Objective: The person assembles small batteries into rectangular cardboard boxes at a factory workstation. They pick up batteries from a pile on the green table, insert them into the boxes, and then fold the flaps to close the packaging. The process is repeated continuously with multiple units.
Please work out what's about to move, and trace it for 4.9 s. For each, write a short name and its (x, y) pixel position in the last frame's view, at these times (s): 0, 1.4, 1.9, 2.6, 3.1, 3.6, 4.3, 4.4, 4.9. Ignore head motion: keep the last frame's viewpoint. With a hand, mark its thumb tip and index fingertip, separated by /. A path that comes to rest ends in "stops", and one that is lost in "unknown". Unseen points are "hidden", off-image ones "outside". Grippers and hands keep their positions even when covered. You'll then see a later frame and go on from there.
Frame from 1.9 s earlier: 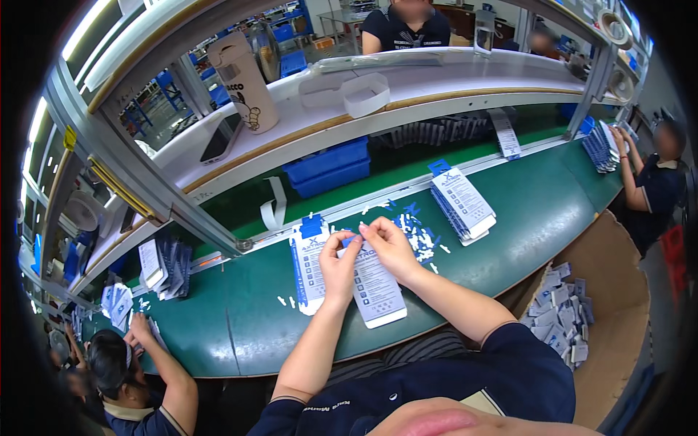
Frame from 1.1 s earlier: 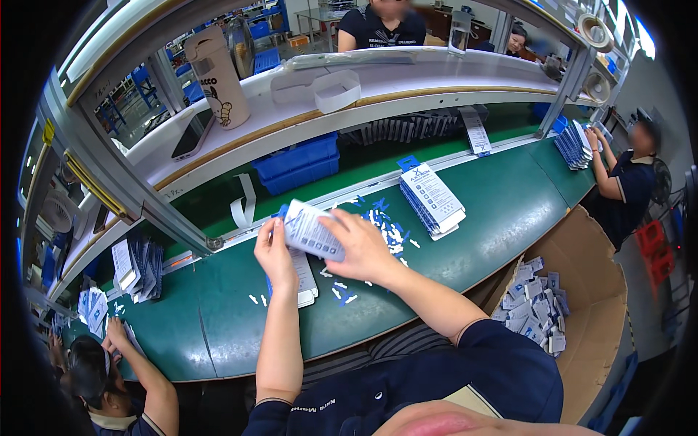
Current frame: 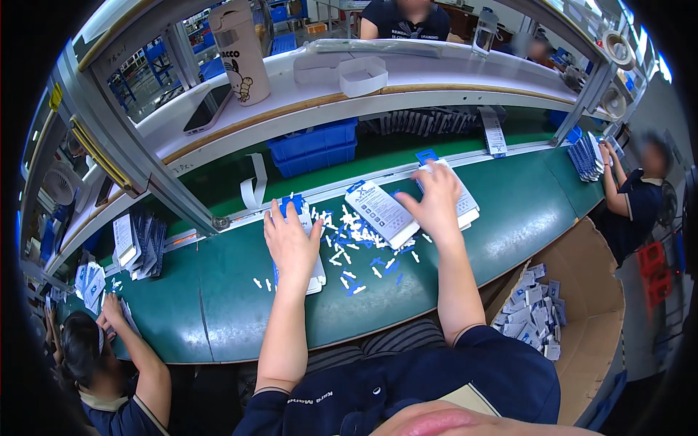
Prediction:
white and blue flat battery box: (450, 192) (361, 210) (362, 210) (362, 212) (355, 221) (352, 208) (353, 251) stops
left hand: (317, 223)/(288, 204) (334, 223)/(334, 210) (337, 228)/(336, 214) (337, 218)/(339, 211) (321, 212)/(324, 200) (333, 215)/(319, 187) (346, 221)/(338, 221) (345, 220)/(337, 218) (344, 219)/(340, 216)
right hand: (400, 201)/(419, 173) (381, 219)/(359, 187) (384, 218)/(358, 192) (389, 216)/(363, 187) (379, 231)/(362, 192) (345, 233)/(377, 181) (362, 211)/(362, 207) (358, 214)/(360, 201) (357, 220)/(353, 197)

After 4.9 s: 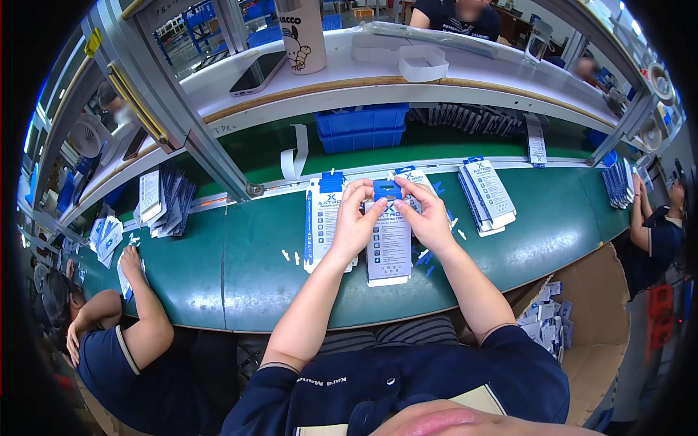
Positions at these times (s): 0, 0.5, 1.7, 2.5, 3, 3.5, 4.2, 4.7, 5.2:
white and blue flat battery box: (388, 237) (379, 240) (382, 242) (380, 246) (379, 252) (380, 236) (389, 237) (390, 241) (389, 244)
left hand: (384, 202)/(380, 199) (383, 204)/(379, 202) (389, 205)/(383, 199) (382, 202)/(380, 202) (387, 207)/(386, 210) (375, 192)/(371, 182) (373, 192)/(373, 191) (370, 200)/(369, 199) (374, 201)/(375, 205)
right hand: (397, 206)/(396, 182) (397, 205)/(397, 192) (401, 205)/(403, 198) (396, 209)/(396, 204) (394, 211)/(391, 214) (394, 209)/(400, 171) (415, 189)/(408, 191) (411, 195)/(407, 196) (409, 197)/(407, 204)

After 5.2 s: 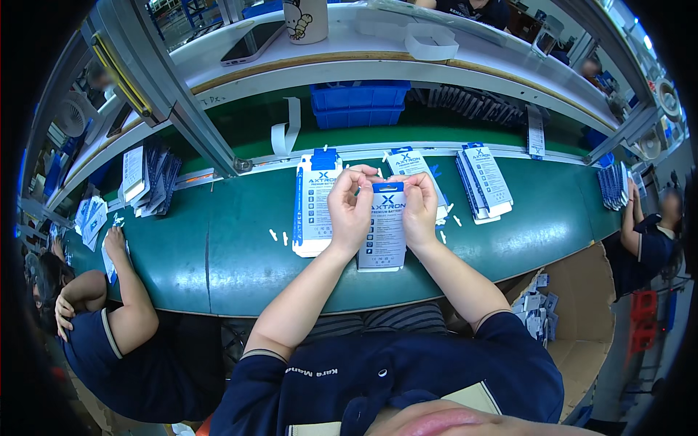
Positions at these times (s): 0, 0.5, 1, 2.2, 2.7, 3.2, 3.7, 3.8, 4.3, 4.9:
white and blue flat battery box: (414, 171) (414, 171) (414, 171) (413, 184) (494, 180) (482, 171) (486, 171) stops
white and blue flat battery box: (383, 227) (387, 226) (375, 188) (487, 181) hidden hidden hidden hidden hidden hidden
pile of small blue and white pieces: (404, 200) (404, 200) (404, 200) (404, 200) (404, 200) (404, 200) (404, 200) (404, 200) (404, 200) (390, 204)
left hand: (370, 181)/(370, 186) (386, 181)/(384, 177) (354, 166)/(353, 170) (342, 161)/(343, 162) (337, 162)/(332, 162) (338, 162)/(332, 163) (337, 165)/(326, 163) (337, 165)/(326, 163) (340, 191)/(304, 173) (302, 160)/(286, 146)
right hand: (407, 179)/(404, 186) (404, 170)/(407, 182) (371, 219)/(388, 161) (404, 195)/(427, 177) (482, 187)/(502, 171) (470, 183)/(491, 168) (500, 156)/(515, 159) (501, 159)/(511, 163) (427, 166)/(431, 162) (387, 212)/(399, 176)

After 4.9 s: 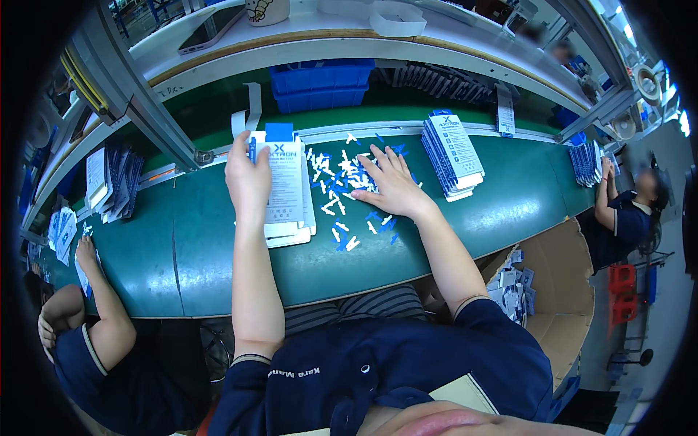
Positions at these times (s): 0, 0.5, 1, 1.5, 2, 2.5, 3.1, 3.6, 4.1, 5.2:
white and blue flat battery box: (277, 181) (241, 186) (251, 187) (255, 184) (260, 186) (263, 186) (261, 187) (264, 185) (261, 185) (268, 186)
pile of small blue and white pieces: (357, 186) (357, 186) (363, 190) (360, 190) (364, 193) (367, 194) (369, 194) (361, 192) (363, 182) (365, 178)
left hand: (263, 147)/(246, 134) (215, 152)/(253, 132) (228, 147)/(271, 129) (233, 147)/(275, 132) (238, 146)/(280, 134) (239, 146)/(281, 135) (237, 147)/(280, 135) (242, 147)/(283, 135) (244, 147)/(283, 136) (250, 145)/(289, 137)
right hand: (354, 195)/(364, 157) (362, 164)/(368, 153) (348, 182)/(344, 157) (332, 185)/(323, 163) (334, 190)/(323, 179) (353, 189)/(337, 176) (395, 248)/(394, 171) (354, 213)/(366, 164) (355, 191)/(357, 160) (357, 168)/(371, 169)

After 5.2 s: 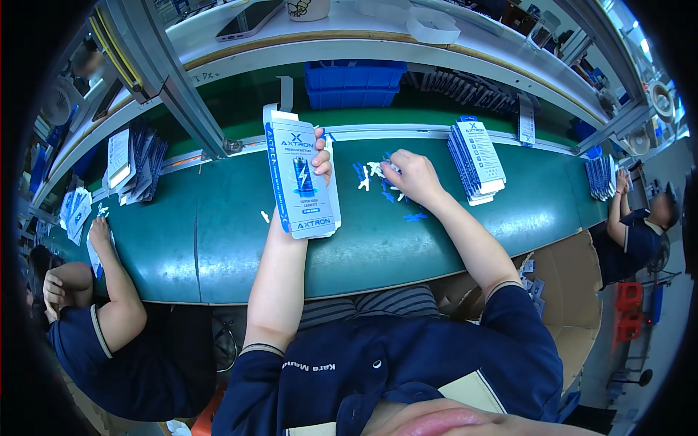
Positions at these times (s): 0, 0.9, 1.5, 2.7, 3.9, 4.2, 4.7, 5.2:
right hand: (385, 167)/(398, 169) (422, 167)/(415, 146) (380, 177)/(385, 168) (438, 120)/(426, 114) (383, 170)/(387, 163) (396, 148)/(397, 152) (416, 166)/(402, 148) (404, 186)/(393, 169)

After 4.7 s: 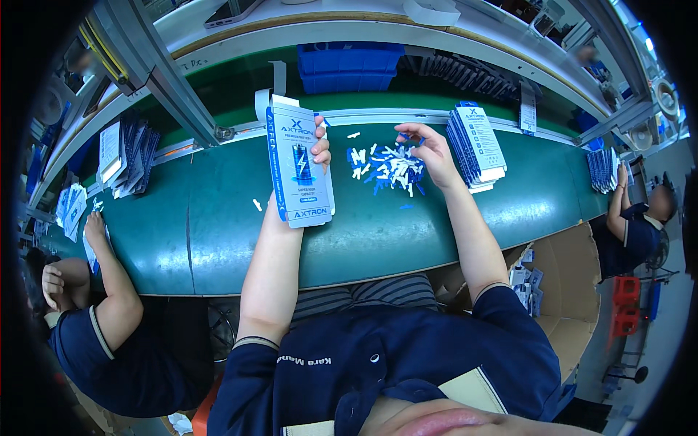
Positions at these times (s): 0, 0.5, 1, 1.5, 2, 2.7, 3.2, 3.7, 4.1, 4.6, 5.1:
white and blue flat battery box: (299, 163) (299, 164) (299, 164) (301, 164) (300, 164) (300, 165) (306, 163) (320, 160) stops
pile of small blue and white pieces: (393, 167) (387, 164) (388, 164) (380, 164) (390, 164) (392, 165) (388, 162) (393, 163) (389, 162) (380, 158) (389, 164)
right hand: (413, 151)/(398, 132) (401, 172)/(390, 155) (402, 155)/(394, 140) (371, 182)/(382, 142) (399, 159)/(397, 145) (401, 159)/(397, 130) (399, 162)/(394, 146) (418, 157)/(407, 136) (412, 188)/(402, 148) (376, 174)/(377, 146) (405, 155)/(397, 145)

